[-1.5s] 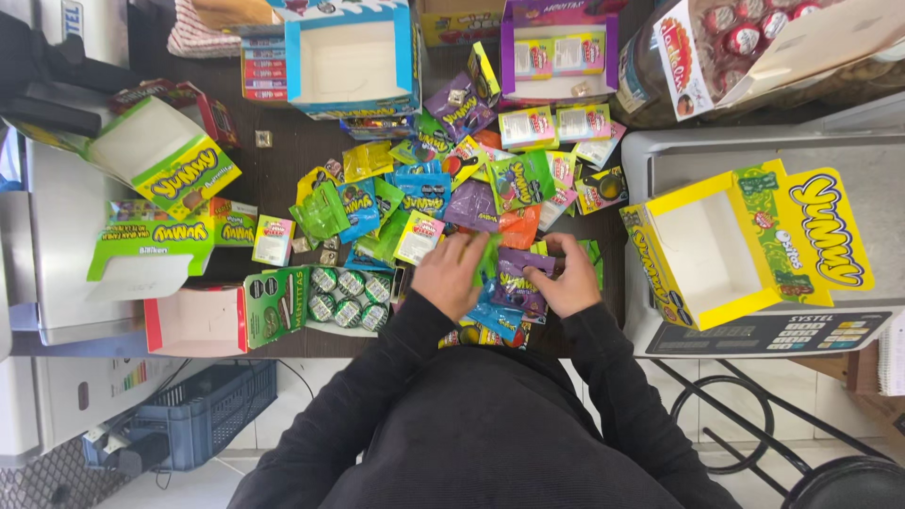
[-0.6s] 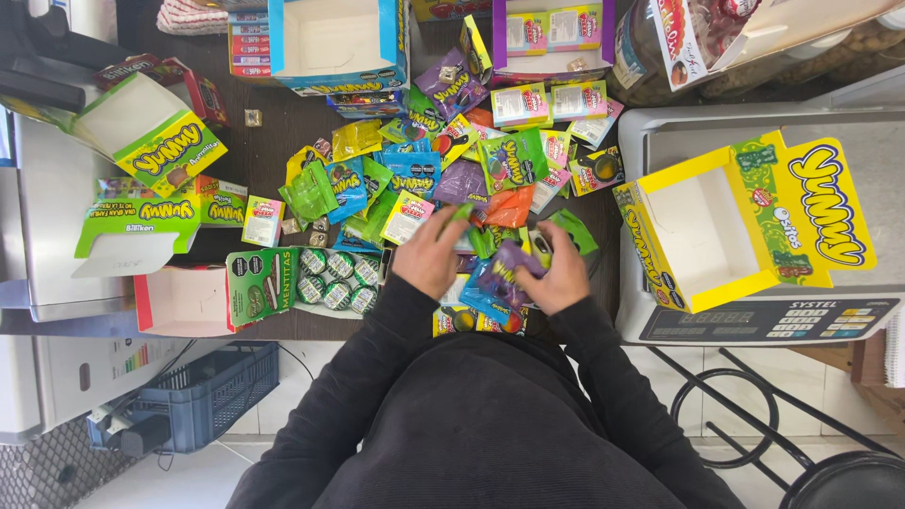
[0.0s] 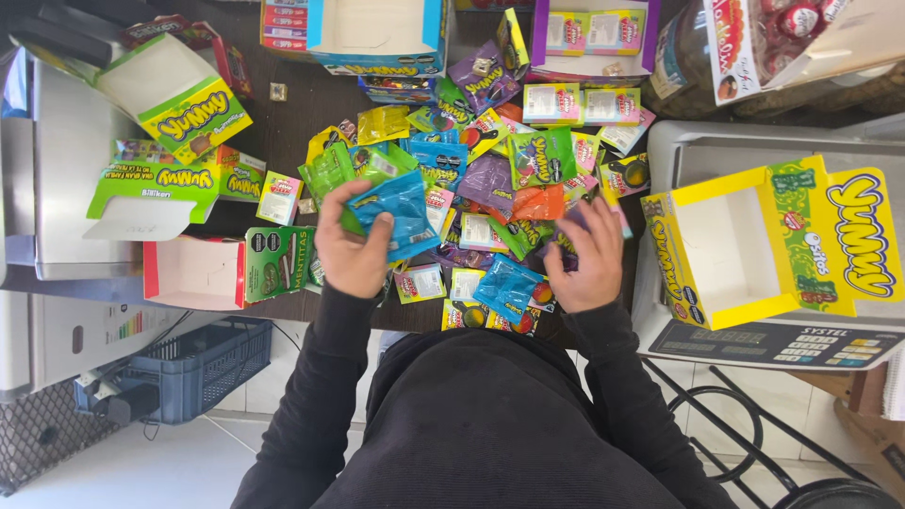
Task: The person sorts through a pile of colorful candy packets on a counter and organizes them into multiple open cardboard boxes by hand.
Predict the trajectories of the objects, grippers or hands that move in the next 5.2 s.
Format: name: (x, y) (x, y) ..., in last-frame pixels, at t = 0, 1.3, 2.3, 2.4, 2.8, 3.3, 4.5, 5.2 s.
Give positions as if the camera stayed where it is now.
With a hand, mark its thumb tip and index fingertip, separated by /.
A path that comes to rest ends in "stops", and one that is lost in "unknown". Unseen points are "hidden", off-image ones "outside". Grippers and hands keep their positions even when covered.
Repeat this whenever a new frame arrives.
purple Yummy candy packet: (566, 243) (533, 245) hidden hidden hidden hidden hidden hidden
orange candy packet: (537, 202) (493, 194) (532, 238) (532, 238) (532, 238) (532, 238) (532, 238) hidden
green Yummy candy packet: (540, 157) (548, 136) (521, 168) (523, 166) (523, 166) (523, 166) hidden hidden
light purple candy packet: (488, 181) (488, 181) (488, 181) (488, 181) (485, 174) (470, 179) (470, 179) hidden
blue Yummy candy packet: (436, 161) (436, 161) (436, 161) (436, 161) (436, 161) (434, 161) (482, 177) (501, 159)
left hand: (380, 220)/(367, 189) (497, 261)/(484, 222) (475, 156)/(475, 161) (475, 159)/(474, 159) (455, 181)/(472, 166) (447, 192)/(445, 143) (401, 204)/(399, 165) (342, 182)/(354, 167)
right hand: (556, 240)/(559, 219) (575, 178)/(570, 130) (552, 178)/(571, 133) (550, 163)/(568, 104) (541, 164)/(534, 129) (528, 205)/(525, 176) (481, 177)/(478, 174) (444, 223)/(403, 185)

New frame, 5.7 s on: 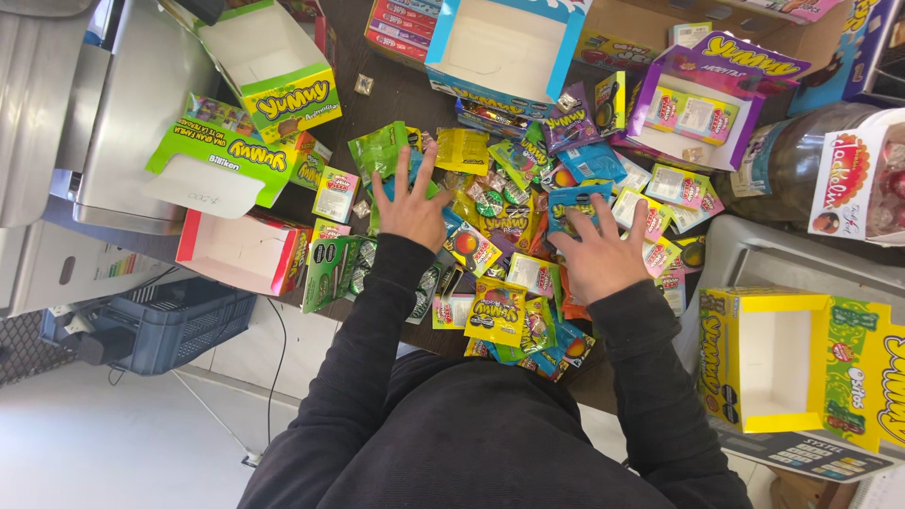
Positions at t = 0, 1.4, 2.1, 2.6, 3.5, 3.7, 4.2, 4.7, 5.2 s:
green Mentitas display box: (356, 276) (356, 276) (371, 273) (379, 278) (371, 276) (373, 276) (362, 278) (362, 274) (370, 272)
yellow Yummy candy packet: (496, 311) (566, 255) (632, 200) (629, 209) stops
round green mint tin: hidden hidden hidden hidden (525, 190) (528, 197) (536, 212) (395, 273) (370, 257)
left hand: (431, 206)/(447, 201) (404, 185)/(395, 174) (423, 297)/(425, 285) (374, 321)/(369, 294) (346, 310)/(346, 286) (341, 308)/(342, 288) (341, 309)/(329, 284) (350, 305)/(341, 284) (345, 307)/(343, 290)
right hand: (576, 262)/(556, 242) (580, 266)/(572, 247) (571, 229)/(568, 210) (542, 186)/(546, 172) (534, 200)/(541, 187) (526, 196)/(544, 181) (524, 221)/(539, 214) (393, 289)/(389, 284) (366, 281)/(364, 271)

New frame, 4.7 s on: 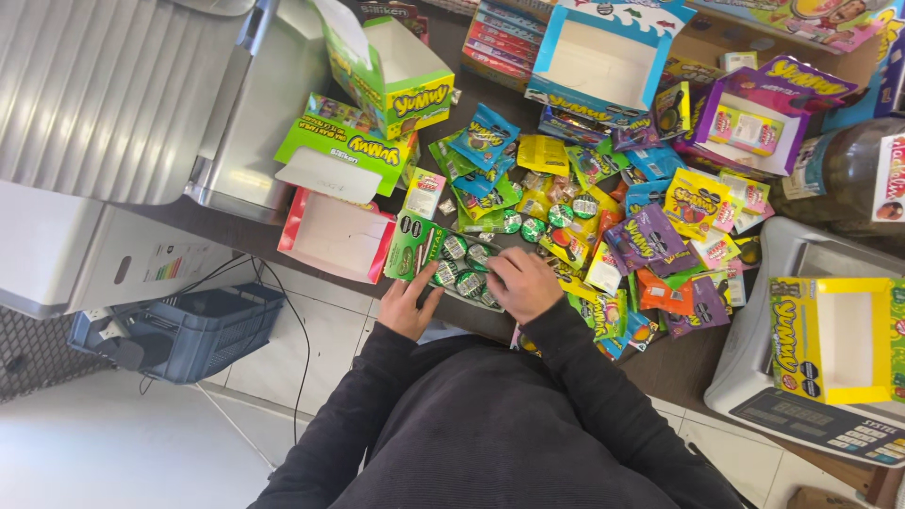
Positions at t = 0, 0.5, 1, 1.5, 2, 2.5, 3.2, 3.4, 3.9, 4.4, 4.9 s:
round green mint tin: (488, 257) (455, 246) (479, 255) (479, 255) (479, 255) (479, 255) hidden hidden hidden hidden hidden
round green mint tin: (560, 215) (560, 215) (560, 215) (560, 217) (559, 223) (562, 224) (479, 256) (478, 255) (479, 254) (505, 266) (505, 266)
left hand: (439, 290)/(435, 268) (436, 291)/(436, 274) (433, 288)/(439, 272) (434, 280)/(446, 261) (428, 285)/(439, 275) (423, 289)/(435, 280) (423, 290)/(434, 286) stops
right hand: (491, 270)/(490, 265) (457, 266)/(456, 256) (540, 247)/(538, 241) (564, 222)/(574, 201) (568, 224)/(572, 210) (565, 233)/(569, 222) (452, 283)/(450, 280) (455, 287)/(456, 282) (453, 286)/(459, 277) (555, 222)/(544, 215) (535, 239)/(536, 218)

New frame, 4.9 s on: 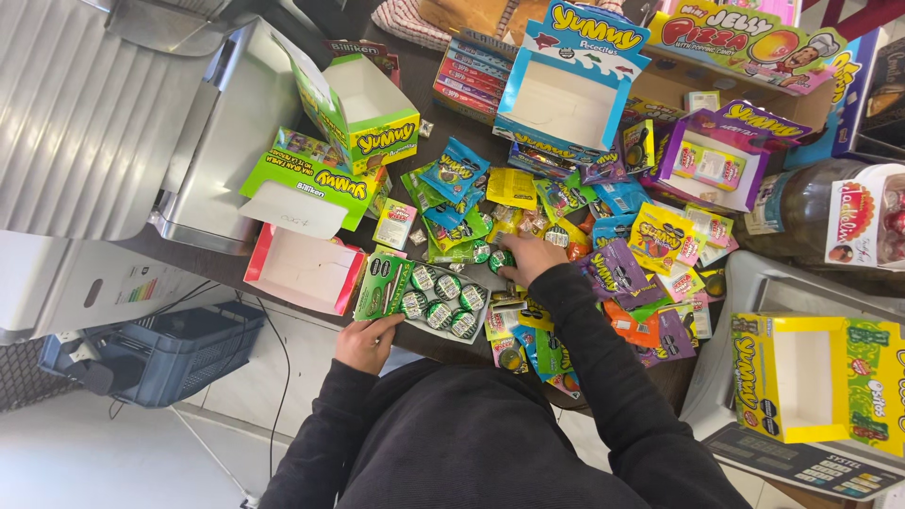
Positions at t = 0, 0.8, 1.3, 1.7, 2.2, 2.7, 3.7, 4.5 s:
round green mint tin: (501, 262) (475, 293) (445, 289) (446, 284) (468, 299) (468, 299) hidden hidden
round green mint tin: (479, 253) (479, 253) (479, 253) (479, 253) (479, 253) (482, 252) (473, 304) (460, 303)
right hand: (500, 271)/(502, 250) (483, 304)/(482, 306) (453, 304)/(449, 296) (452, 304)/(452, 291) (497, 270)/(498, 262) (475, 263)/(481, 243) (484, 315)/(487, 312) (443, 321)/(444, 318)

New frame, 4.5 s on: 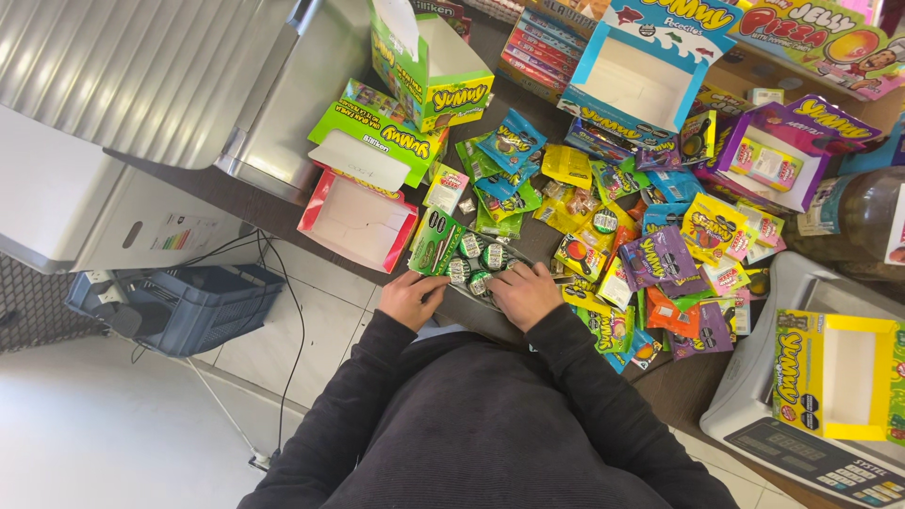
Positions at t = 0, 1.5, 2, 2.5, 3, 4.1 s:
round green mint tin: (605, 222) (608, 220) (528, 271) (519, 268) stops
right hand: (491, 288)/(492, 285) (597, 227)/(621, 213) (529, 286)/(539, 259) (524, 285)/(530, 252) (521, 271)/(526, 261) (576, 236)/(578, 206)

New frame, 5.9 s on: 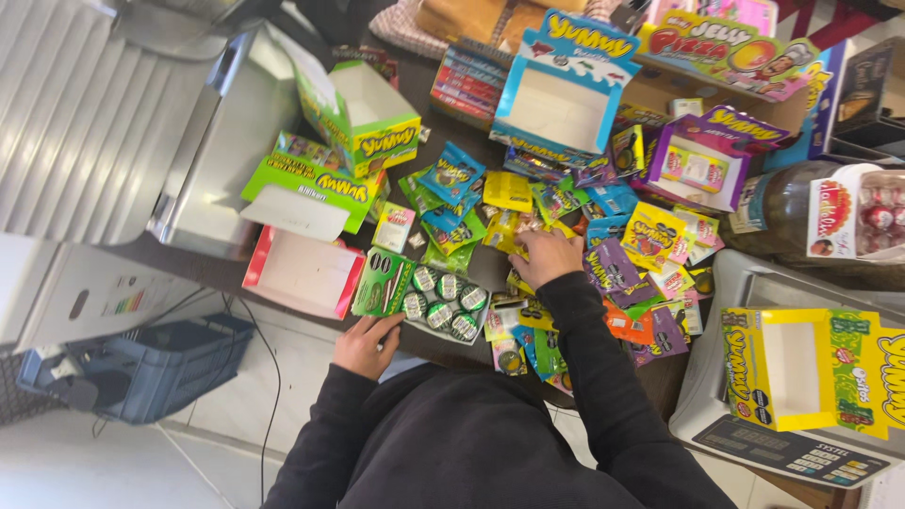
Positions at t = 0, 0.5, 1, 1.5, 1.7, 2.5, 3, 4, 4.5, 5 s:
round green mint tin: hidden (513, 207) (507, 216) (429, 284) (422, 280) (447, 282) stops
round green mint tin: hidden hidden hidden hidden hidden hidden hidden (544, 203) (537, 205) (491, 268)
right hand: (515, 256)/(517, 244) (511, 216)/(516, 194) (514, 216)/(515, 211) (430, 283)/(434, 277) (424, 279)/(428, 270) (434, 286)/(439, 275) (543, 224)/(540, 219) (562, 224)/(559, 189) (542, 211)/(544, 192) (504, 276)/(501, 266)

